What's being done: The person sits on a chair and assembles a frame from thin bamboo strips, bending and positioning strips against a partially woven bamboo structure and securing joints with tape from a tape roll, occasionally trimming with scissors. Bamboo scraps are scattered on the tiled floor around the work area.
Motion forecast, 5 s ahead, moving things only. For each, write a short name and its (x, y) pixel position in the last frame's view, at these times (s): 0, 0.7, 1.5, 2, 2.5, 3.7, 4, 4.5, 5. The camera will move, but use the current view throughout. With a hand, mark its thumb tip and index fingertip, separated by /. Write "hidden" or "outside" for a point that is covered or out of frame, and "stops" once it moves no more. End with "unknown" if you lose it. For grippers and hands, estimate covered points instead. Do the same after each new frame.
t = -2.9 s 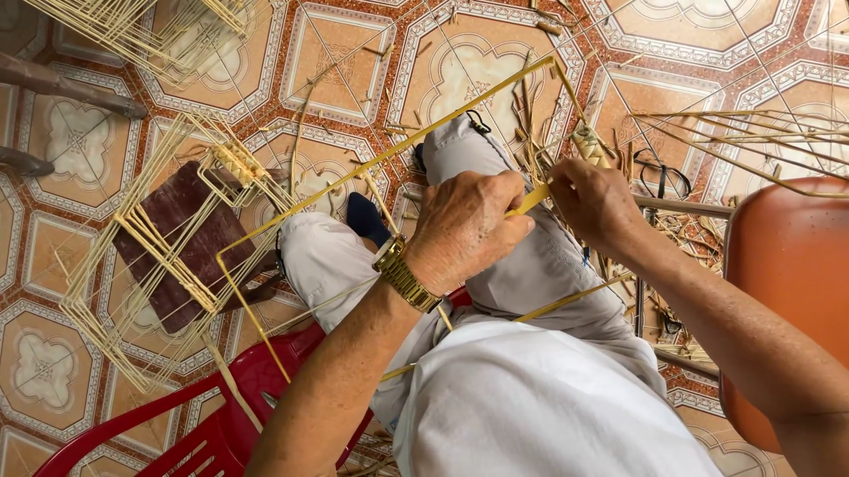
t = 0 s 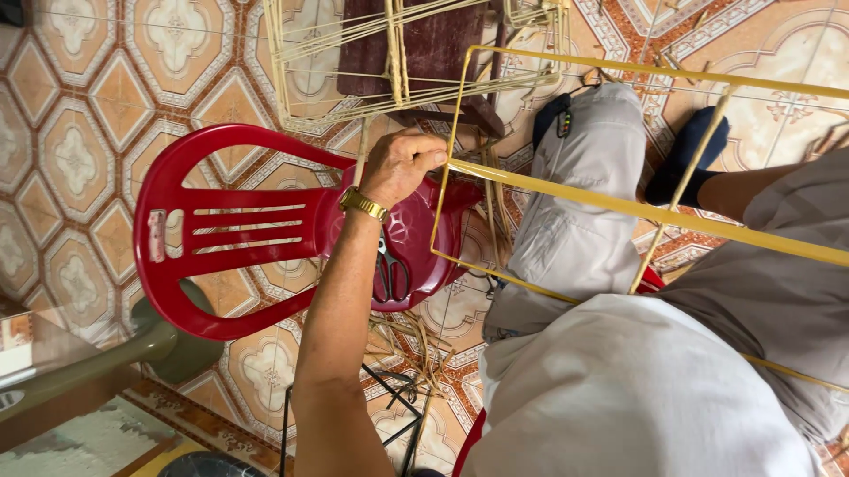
yellow-taped rectangular frame with woven handle: (670, 215) (739, 172) (712, 214) (712, 228) (709, 235) (718, 243) (712, 241) (683, 237) (699, 238)
yellow tape roll: hidden (413, 138) hidden hidden (440, 212) (450, 204) stops
black-handled scissors: (387, 265) (387, 265) (387, 265) (387, 265) (387, 265) (377, 252) (384, 256) (405, 258) (421, 261)
left hand: (444, 157)/(445, 151) (394, 154)/(402, 142) (454, 204)/(458, 199) (452, 210)/(453, 190) (444, 211)/(427, 180) (407, 276)/(391, 272) (420, 285)/(402, 275) (433, 294)/(412, 275) (424, 290)/(406, 252)
right hand: (839, 238)/(829, 254) outside unknown

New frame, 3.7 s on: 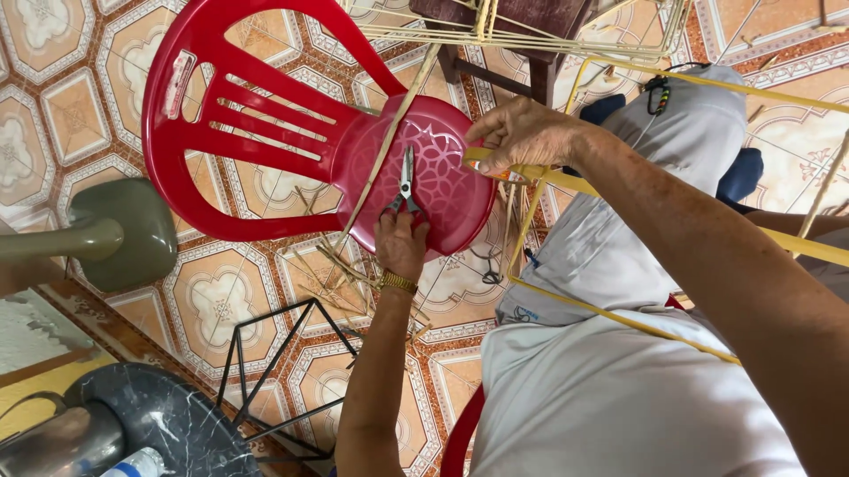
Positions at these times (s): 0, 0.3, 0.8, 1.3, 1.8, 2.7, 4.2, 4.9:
yellow-taped rectangular frame with woven handle: (799, 245) (798, 241) (773, 231) (794, 234) (797, 232) (812, 237) (835, 229) outside
yellow tape roll: (491, 160) (491, 158) (497, 157) (498, 160) (492, 162) (483, 150) (425, 170) (425, 170)
black-handled scissors: (406, 192) (411, 199) (433, 205) (445, 214) (483, 267) (508, 243) (410, 214) (410, 214)
left hand: (428, 225)/(411, 217) (439, 237)/(421, 223) (450, 249)/(432, 226) (439, 245)/(429, 201) (494, 292)/(486, 277) (511, 267)/(503, 257) (478, 183)/(475, 182) (569, 149)/(575, 163)
right hand: (482, 175)/(471, 136) (482, 173)/(472, 133) (483, 171)/(473, 144) (483, 171)/(473, 144) (483, 171)/(471, 140) (483, 160)/(474, 132) (620, 177)/(623, 158) (599, 175)/(594, 155)

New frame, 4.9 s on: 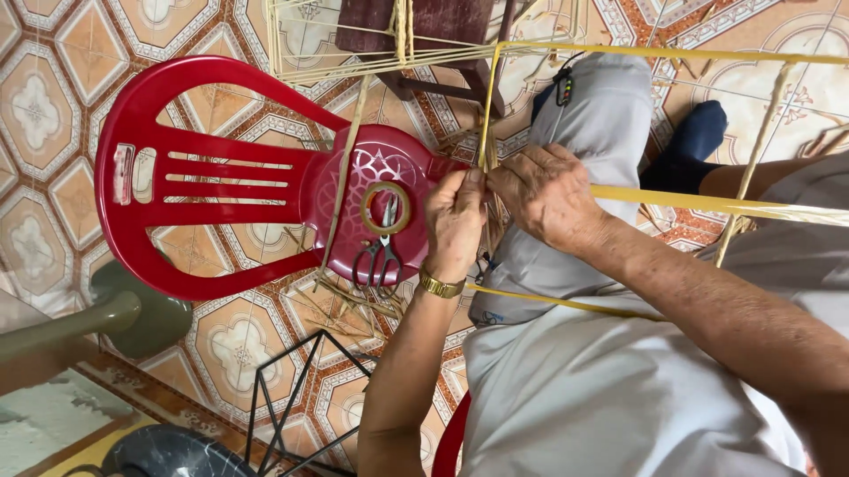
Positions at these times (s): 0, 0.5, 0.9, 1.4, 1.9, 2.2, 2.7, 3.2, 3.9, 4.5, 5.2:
yellow-taped rectangular frame with woven handle: (736, 207) (736, 221) (765, 221) (758, 220) (762, 224) (756, 230) (741, 244) (739, 246) (731, 228) (723, 226) (763, 251)
left hand: (478, 172)/(489, 183) (503, 173)/(496, 165) (544, 201)/(551, 199) (644, 221)/(664, 208) (714, 223)/(729, 214) (752, 229)/(747, 225) (746, 247)/(746, 237) (738, 239)/(739, 235) (715, 227)/(720, 225) (702, 230)/(718, 221) (800, 220)/(833, 174)
right hand: (506, 191)/(495, 175) (571, 203)/(567, 190) (678, 224)/(667, 205) (711, 221)/(710, 216) (773, 245)/(773, 223) (766, 257)/(766, 226) outside outside (742, 257)/(740, 228) (748, 256)/(746, 228) outside

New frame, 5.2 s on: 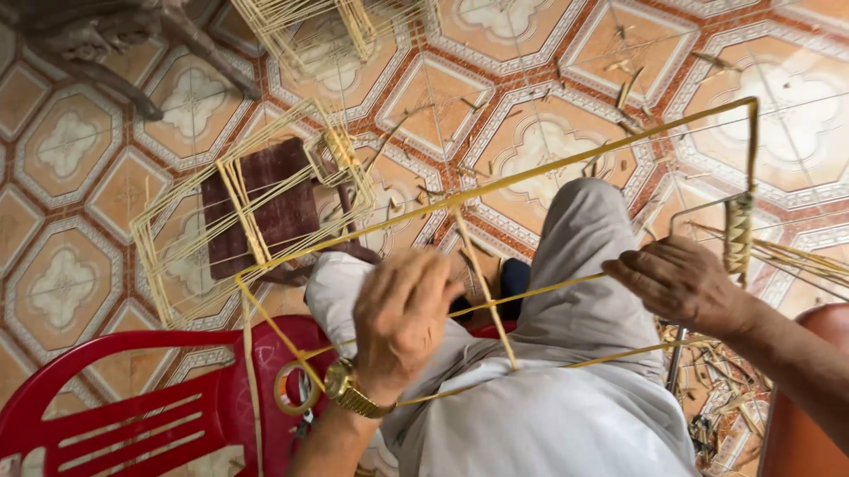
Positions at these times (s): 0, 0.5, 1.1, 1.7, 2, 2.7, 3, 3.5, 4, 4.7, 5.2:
yellow-taped rectangular frame with woven handle: (491, 303) (497, 297) (484, 303) (496, 300) (502, 281) (500, 278) (487, 264) (492, 194) (471, 214) (512, 204) (498, 216)
left hand: (465, 288)/(451, 258) (526, 186)/(515, 184) (437, 216)/(421, 221) (296, 237)/(293, 234) (307, 281)/(323, 282) (326, 306)/(325, 299) (317, 304)/(317, 287) (378, 268)/(375, 247) (481, 307)/(474, 301) (427, 309)/(423, 311) (404, 323)/(401, 320)
right hand: (627, 269)/(608, 259) (584, 210)/(586, 167) (513, 190)/(515, 185) (491, 191)/(491, 187) (494, 174)/(498, 171) (482, 170)/(488, 171) (483, 216)/(481, 187) (512, 198)/(509, 196) (484, 211)/(482, 203) (576, 297)/(556, 281) (682, 175)/(672, 187)

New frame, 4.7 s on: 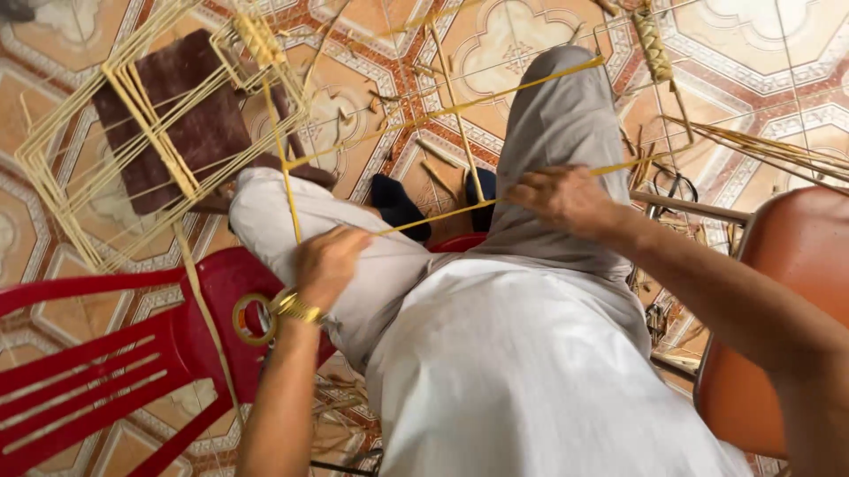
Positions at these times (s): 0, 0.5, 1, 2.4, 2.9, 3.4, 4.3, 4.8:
yellow-taped rectangular frame with woven handle: (455, 109) (442, 125) (817, 15) hidden hidden hidden hidden hidden
left hand: (375, 236)/(371, 239) (355, 254)/(351, 252) (360, 185)/(349, 161) (416, 198)/(410, 192) unknown
right hand: (530, 205)/(509, 191) (636, 57)/(626, 73) outside unknown

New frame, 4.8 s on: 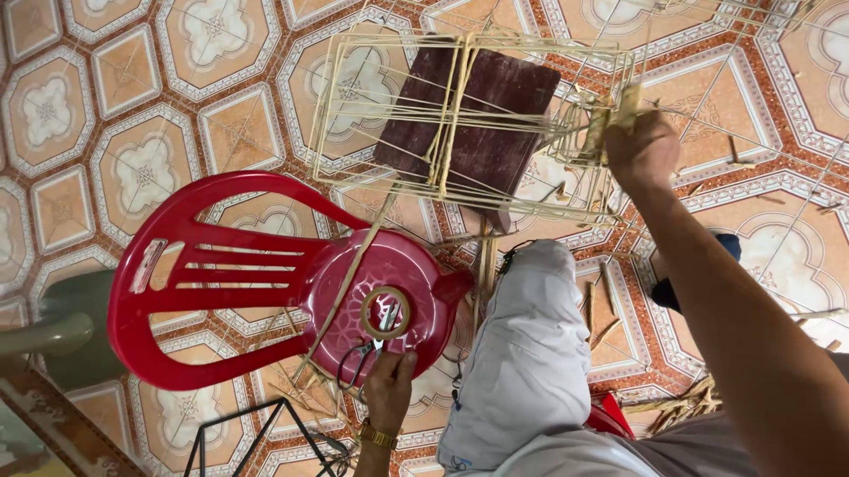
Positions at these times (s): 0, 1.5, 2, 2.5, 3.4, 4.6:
bare rectangular frame with woven handle: (458, 117) hidden hidden (710, 440) outside outside
yellow tape roll: (386, 313) (364, 335) (419, 373) (691, 474) outside outside
left hand: (412, 354)/(407, 361) (383, 374)/(368, 358) (432, 421)/(417, 409) outside outside outside

